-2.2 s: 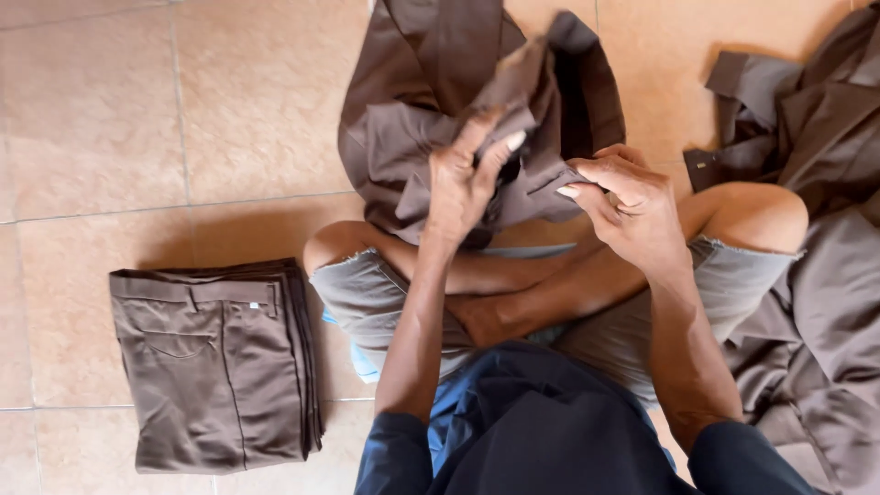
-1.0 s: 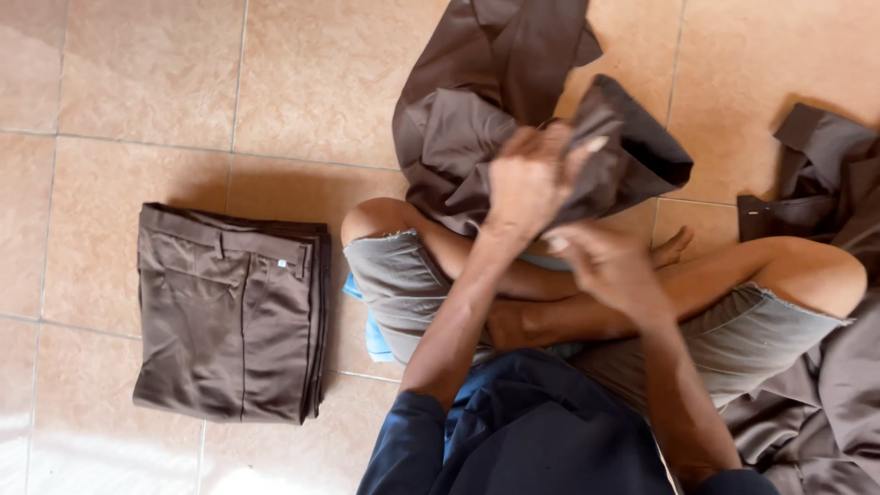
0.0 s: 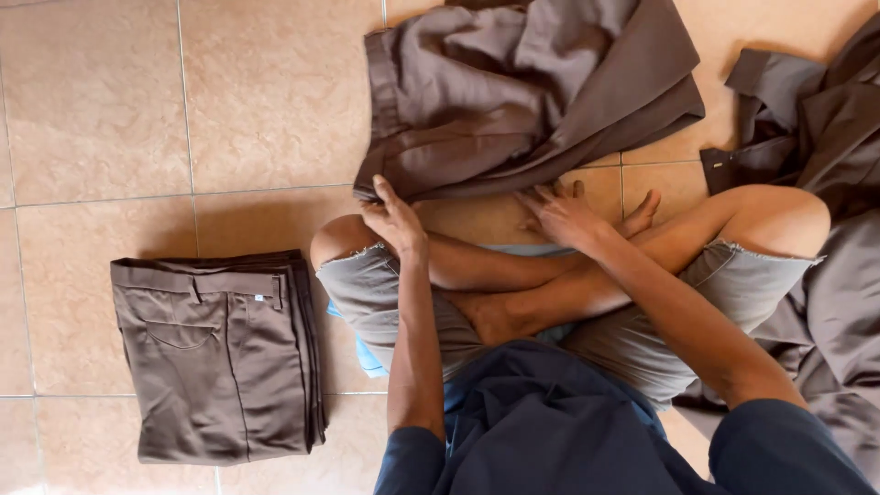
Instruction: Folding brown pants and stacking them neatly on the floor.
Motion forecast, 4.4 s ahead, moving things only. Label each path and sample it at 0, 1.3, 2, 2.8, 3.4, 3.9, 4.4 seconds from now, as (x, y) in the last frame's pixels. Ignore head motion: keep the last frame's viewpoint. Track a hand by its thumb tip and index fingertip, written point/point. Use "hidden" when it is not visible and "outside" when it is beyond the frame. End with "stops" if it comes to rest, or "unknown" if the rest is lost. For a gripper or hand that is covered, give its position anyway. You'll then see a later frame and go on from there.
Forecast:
brown pants: (529, 96) (510, 110) (509, 105) (496, 58) (526, 107) (532, 106) (503, 74)
left hand: (369, 177)/(365, 187) (327, 179)/(337, 190) (312, 180)/(330, 194) (192, 111)/(209, 100) (321, 171)/(311, 180) (323, 175)/(292, 187) (319, 162)/(316, 172)
right hand: (526, 217)/(519, 196) (645, 73)/(651, 65) (699, 105)/(702, 78) unknown

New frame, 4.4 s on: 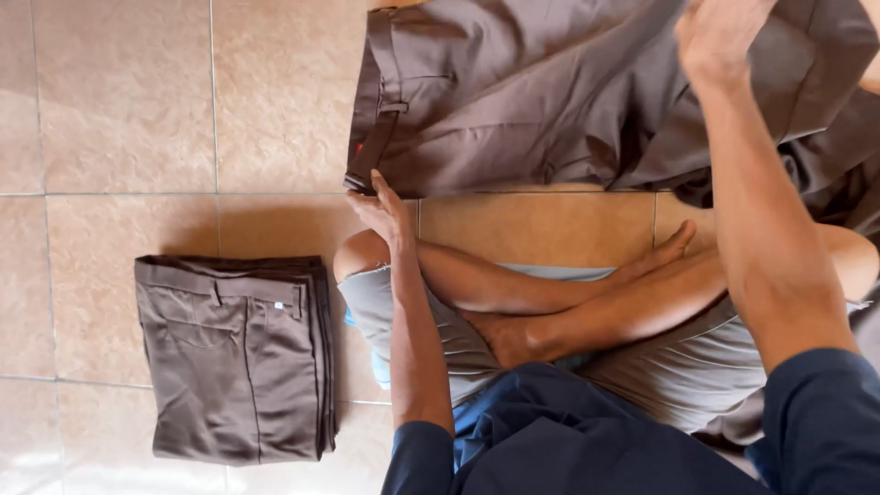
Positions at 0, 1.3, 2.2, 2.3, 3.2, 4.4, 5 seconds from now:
brown pants: (577, 94) (583, 122) (562, 129) (565, 130) (556, 127) (569, 116) (544, 115)
left hand: (372, 173)/(367, 181) (353, 172)/(354, 173) (350, 171)/(353, 175) (351, 170)/(354, 175) (345, 169)/(352, 177) (496, 165)/(469, 138) (477, 104)/(485, 76)

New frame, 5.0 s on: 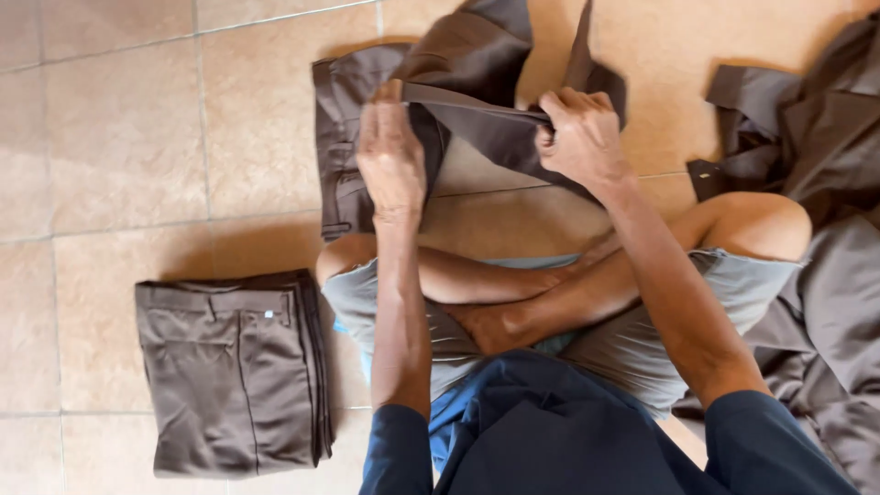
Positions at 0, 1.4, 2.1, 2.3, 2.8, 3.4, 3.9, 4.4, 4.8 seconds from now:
brown pants: (461, 117) (453, 129) (429, 136) (416, 137) (417, 139) (439, 140) (442, 127) (448, 138) (453, 137)
left hand: (398, 112)/(399, 86) (335, 215)/(330, 216) (404, 196)/(404, 179) (386, 192)/(389, 179) (411, 183)/(396, 163) (445, 193)/(424, 157) (452, 184)/(427, 150) (459, 190)/(440, 155) (457, 192)/(440, 155)
right hand: (549, 124)/(548, 111) (579, 162)/(577, 158) (564, 155)/(580, 143) (553, 148)/(563, 141) (563, 148)/(569, 142) (506, 175)/(502, 138) (624, 113)/(634, 86) (643, 117)/(656, 121) (641, 116)/(646, 127)

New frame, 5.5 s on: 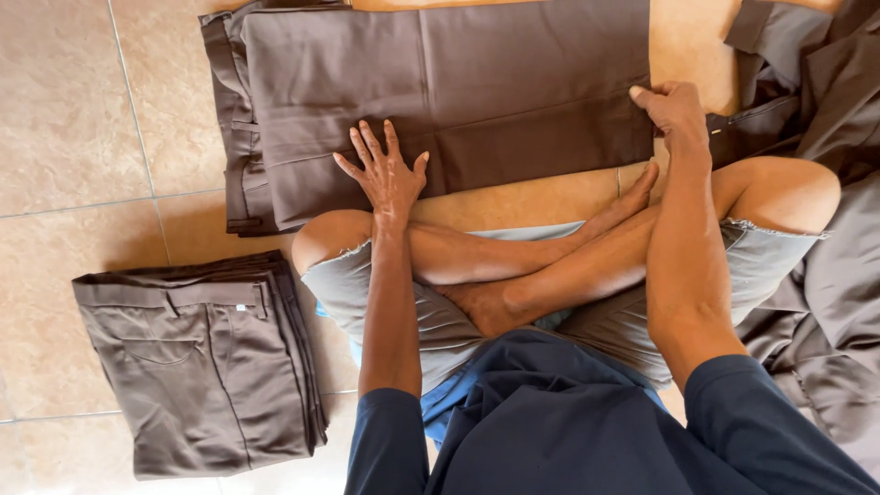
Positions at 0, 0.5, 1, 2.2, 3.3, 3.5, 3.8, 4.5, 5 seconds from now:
brown pants: (440, 107) (393, 110) (434, 105) (372, 115) (441, 105) (440, 106) (445, 102) (420, 99) (420, 104)
left hand: (425, 156)/(384, 122) (422, 150)/(411, 133) (431, 158)/(421, 139) (388, 146)/(367, 146) (434, 160)/(422, 138) (434, 161)/(422, 139) (437, 159)/(418, 122) (445, 131)/(435, 131) (442, 141)/(424, 136)
right hand: (635, 94)/(642, 100) (553, 96)/(566, 91) (641, 94)/(677, 78) (535, 97)/(538, 101) (651, 76)/(657, 87) (647, 79)/(656, 93) (641, 84)/(652, 94) (618, 84)/(622, 100) (622, 79)/(634, 98)

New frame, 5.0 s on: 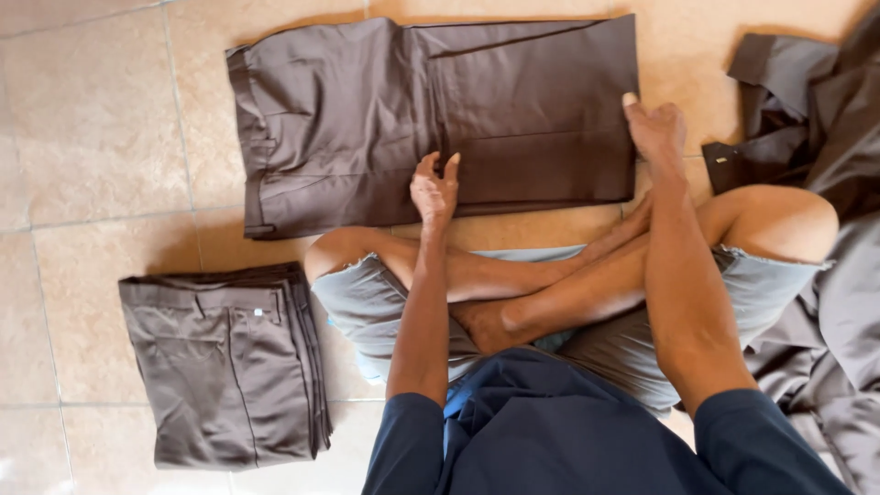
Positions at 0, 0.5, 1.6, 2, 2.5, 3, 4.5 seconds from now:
brown pants: (437, 124) (455, 124) (478, 124) (482, 131) (378, 132) (453, 109) (493, 102)
left hand: (456, 158)/(439, 153) (451, 166)/(431, 148) (480, 184)/(470, 159) (514, 201)/(503, 186) (451, 203)/(461, 192) (489, 183)/(492, 186) (377, 127)/(385, 146)
right hand: (636, 101)/(649, 120) (651, 112)/(664, 123) (681, 97)/(700, 96) (657, 26)/(669, 26) (417, 110)/(421, 98) (546, 110)/(564, 103) (600, 84)/(598, 99)

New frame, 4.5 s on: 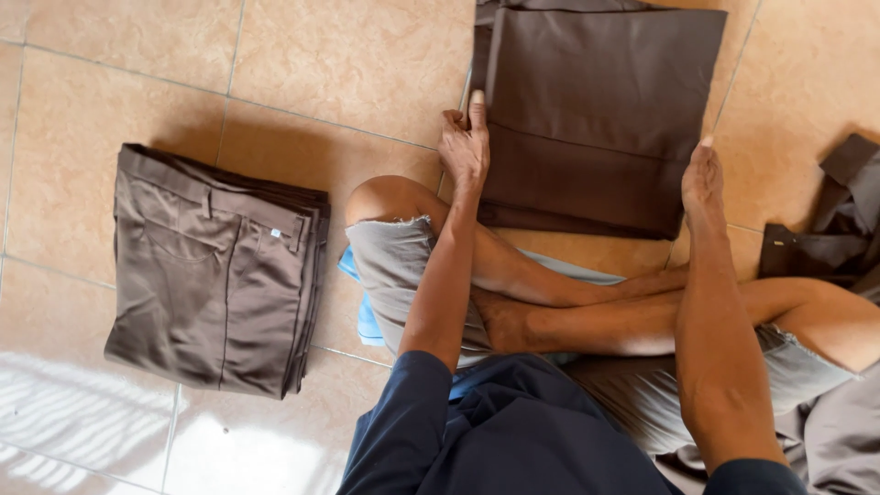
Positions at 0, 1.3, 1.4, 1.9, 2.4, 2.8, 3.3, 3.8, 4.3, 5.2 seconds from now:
brown pants: (594, 121) (607, 104) (634, 66) (601, 109) (590, 124) (586, 136) (605, 134) (617, 121) (670, 132) (663, 120)
left hand: (475, 105)/(468, 126) (628, 116)/(650, 98) (671, 105)/(721, 73) (601, 225)/(617, 198) (486, 158)/(466, 158) (512, 163)/(503, 173) (521, 160)/(498, 165) (476, 136)/(466, 135) (546, 142)/(540, 137) (551, 177)/(520, 149)
right hand: (704, 142)/(689, 154) (688, 53)/(637, 30) (688, 76)/(643, 58) (687, 181)/(678, 183) (631, 189)/(647, 198) (616, 201)/(618, 214) (656, 191)/(662, 192) (669, 189)/(679, 188) (633, 214)/(640, 191) (600, 235)/(600, 236)

